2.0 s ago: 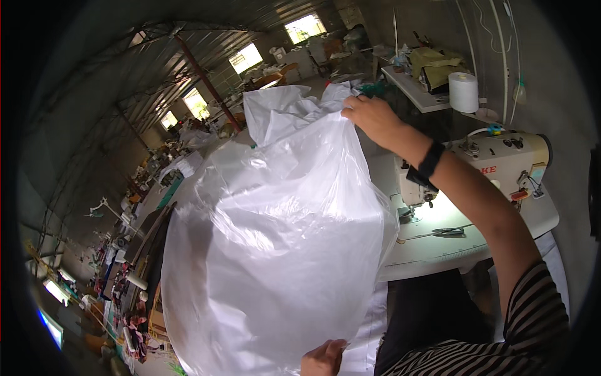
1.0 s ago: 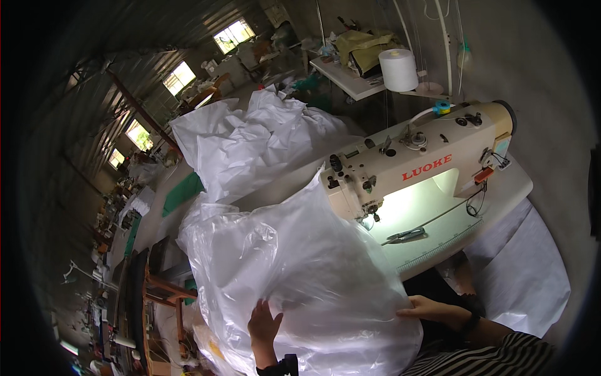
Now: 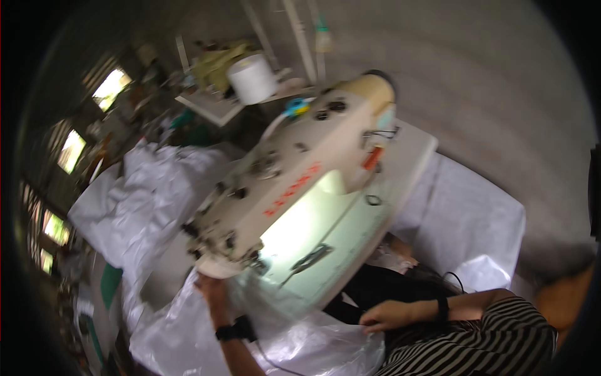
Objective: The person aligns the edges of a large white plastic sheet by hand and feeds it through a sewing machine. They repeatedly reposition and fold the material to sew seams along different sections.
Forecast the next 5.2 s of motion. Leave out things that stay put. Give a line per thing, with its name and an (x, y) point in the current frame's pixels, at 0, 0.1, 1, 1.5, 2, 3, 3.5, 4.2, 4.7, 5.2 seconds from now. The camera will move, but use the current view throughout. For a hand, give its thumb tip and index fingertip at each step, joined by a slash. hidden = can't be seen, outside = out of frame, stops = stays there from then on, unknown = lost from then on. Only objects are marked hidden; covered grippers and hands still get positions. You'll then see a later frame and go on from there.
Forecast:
glossy translucent plastic bag: (272, 338) (283, 331) (309, 301) stops
large white woven plastic sheet: (470, 226) (470, 226) (491, 196) (495, 183) (492, 189) (494, 200) (502, 190) (498, 193) (502, 184) (504, 203)
left hand: (222, 275)/(208, 264) (214, 284)/(202, 273) (420, 258)/(407, 237) (439, 260)/(433, 259) (447, 257)/(438, 253) (450, 259)/(443, 263) (449, 257)/(445, 251) (455, 253)/(445, 257) (460, 254)/(455, 245) (433, 248)/(433, 243)
right hand: (369, 331)/(367, 325) (389, 287)/(384, 273) (436, 225)/(435, 224) (444, 259)/(447, 247) (452, 251)/(449, 252) (482, 242)/(486, 246) (479, 250)/(484, 247) (469, 254)/(480, 250) (465, 259)/(477, 252) (552, 206)/(554, 207)

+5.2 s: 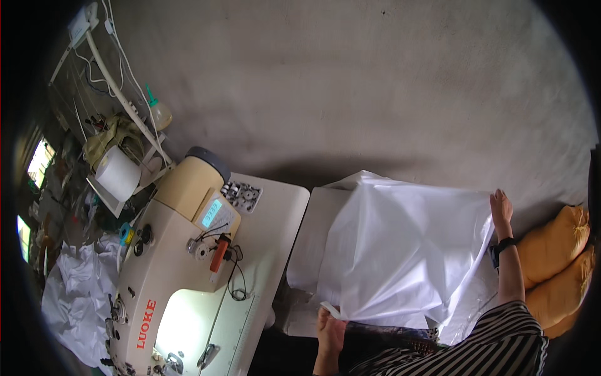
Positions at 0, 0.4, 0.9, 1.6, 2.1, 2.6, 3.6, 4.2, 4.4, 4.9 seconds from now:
large white woven plastic sheet: (408, 249) (400, 261) (381, 239) (369, 264) (257, 349) hidden outside outside outside outside
large white woven plastic sheet: hidden (461, 231) (450, 220) (431, 239) (429, 205) (393, 247) (349, 294) stops
left hand: (333, 312)/(332, 306) (360, 339)/(365, 336) (361, 311)/(358, 295) (363, 321)/(356, 298) (308, 358)/(301, 338) outside unknown
right hand: (489, 199)/(492, 199) (411, 218)/(417, 195) (416, 226)/(408, 217) (424, 220)/(423, 214) (476, 159)/(475, 147) (384, 214)/(369, 192) outside outside outside outside

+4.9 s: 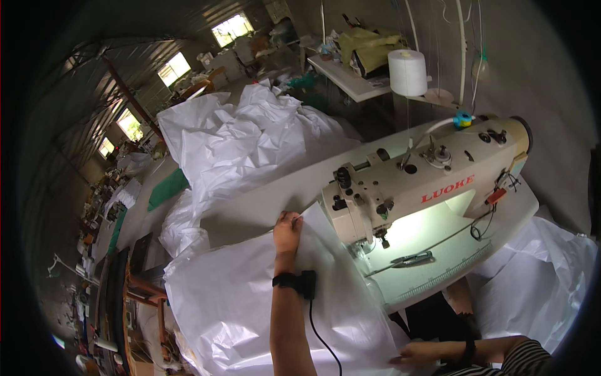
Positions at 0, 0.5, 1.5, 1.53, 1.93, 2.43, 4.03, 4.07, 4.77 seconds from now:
glossy translucent plastic bag: (362, 277) (334, 265) (218, 274) (218, 275) (231, 284) (228, 287) (218, 288) stops
large white woven plastic sheet: (268, 305) (293, 324) (299, 328) (298, 324) (297, 333) (294, 333) (287, 336) (287, 336) (282, 334)
left hand: (300, 218)/(296, 217) (281, 236)/(282, 240) (338, 251)/(331, 250) (343, 256)/(337, 255) (361, 266)/(363, 257) (360, 266)/(364, 261) (357, 263)/(363, 257) (356, 262)/(362, 258) (356, 282)/(352, 263)
right hand: (393, 362)/(399, 360) (371, 336)/(370, 331) (396, 350)/(398, 353) (401, 353)/(404, 355) (396, 335)/(396, 321) (395, 337)/(390, 316) (385, 318)/(386, 313) (384, 318)/(386, 314) (380, 318)/(374, 302)

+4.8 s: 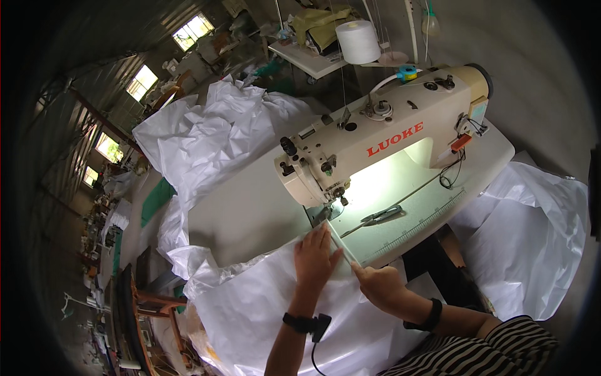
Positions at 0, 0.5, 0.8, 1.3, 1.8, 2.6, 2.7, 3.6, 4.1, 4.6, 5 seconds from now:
glossy translucent plastic bag: (202, 268) (200, 260) (197, 258) (198, 256) (195, 255) (204, 252) (204, 252) (201, 264) (200, 268) (199, 265) (203, 271)
large white woven plastic sheet: (277, 310) (278, 302) (280, 297) (282, 296) (283, 297) (293, 299) (293, 299) (294, 307) (293, 312) (295, 318) (302, 321)
left hand: (335, 247)/(327, 229) (344, 238)/(334, 216) (347, 238)/(336, 219) (345, 235)/(336, 216) (347, 242)/(339, 222) (329, 371)/(331, 365) (328, 366)/(324, 359) (349, 375)/(353, 366) (366, 372)/(360, 363) (371, 369)/(369, 368) (387, 372)/(388, 368)
right hand: (364, 279)/(355, 264) (364, 269)/(358, 252) (363, 266)/(357, 248) (351, 198)/(353, 199) (349, 197)/(351, 198) (405, 340)/(407, 336) (404, 333)/(406, 328) (389, 359)/(389, 352) (390, 375)/(386, 370) (387, 304)/(387, 289) (412, 367)/(405, 361)

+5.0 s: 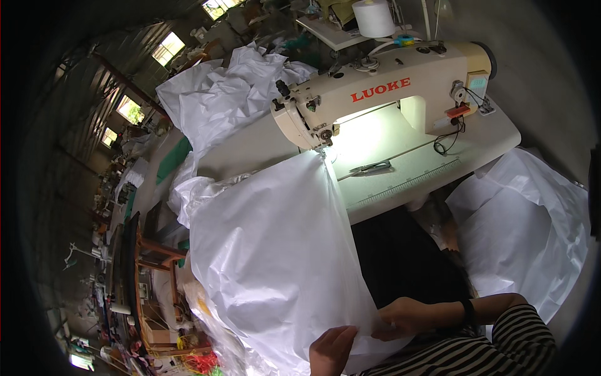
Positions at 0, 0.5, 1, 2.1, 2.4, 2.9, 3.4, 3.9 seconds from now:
glossy translucent plastic bag: (195, 192) (190, 191) (191, 187) (254, 324) (289, 330) (257, 360) (249, 352) (258, 371)
large white woven plastic sheet: (277, 258) (275, 257) (269, 242) (284, 220) (279, 218) (273, 230) (272, 237) (270, 253)
left hand: (351, 335)/(352, 330) (363, 332)/(365, 332) (359, 314)/(359, 315) (285, 259)/(262, 247) (266, 237)/(248, 218) (297, 312)/(296, 306) (346, 349)/(346, 343) (339, 366)/(334, 361)
right hand: (379, 337)/(373, 329) (359, 311)/(347, 294) (355, 239)/(349, 213) (377, 313)/(373, 311) (358, 322)/(358, 315) (357, 275)/(357, 266) (357, 363)/(356, 357) outside

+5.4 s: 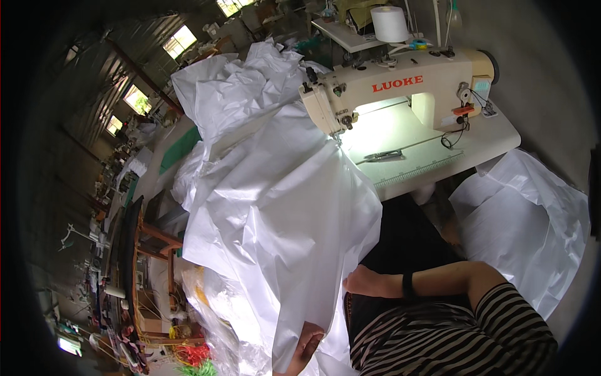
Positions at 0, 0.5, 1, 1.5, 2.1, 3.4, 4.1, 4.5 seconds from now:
glossy translucent plastic bag: (249, 324) (246, 344) hidden hidden hidden (321, 258) (324, 244) (321, 231)
large white woven plastic sheet: (282, 221) (291, 232) (284, 219) (280, 207) (269, 196) (268, 180) (268, 180) (255, 171)
left hand: (313, 337)/(312, 332) (362, 337)/(366, 335) (368, 333)/(370, 331) (375, 319)/(375, 316) (378, 242)/(378, 235) (271, 242)/(264, 239) (279, 233)/(271, 228) (271, 200)/(262, 197)
right hand: (354, 284)/(348, 280) (389, 353)/(372, 353) (377, 295)/(366, 280) (362, 209)/(358, 190) (361, 196)/(354, 178) (353, 186)/(348, 171) (360, 198)/(356, 188) (349, 174)/(345, 160)

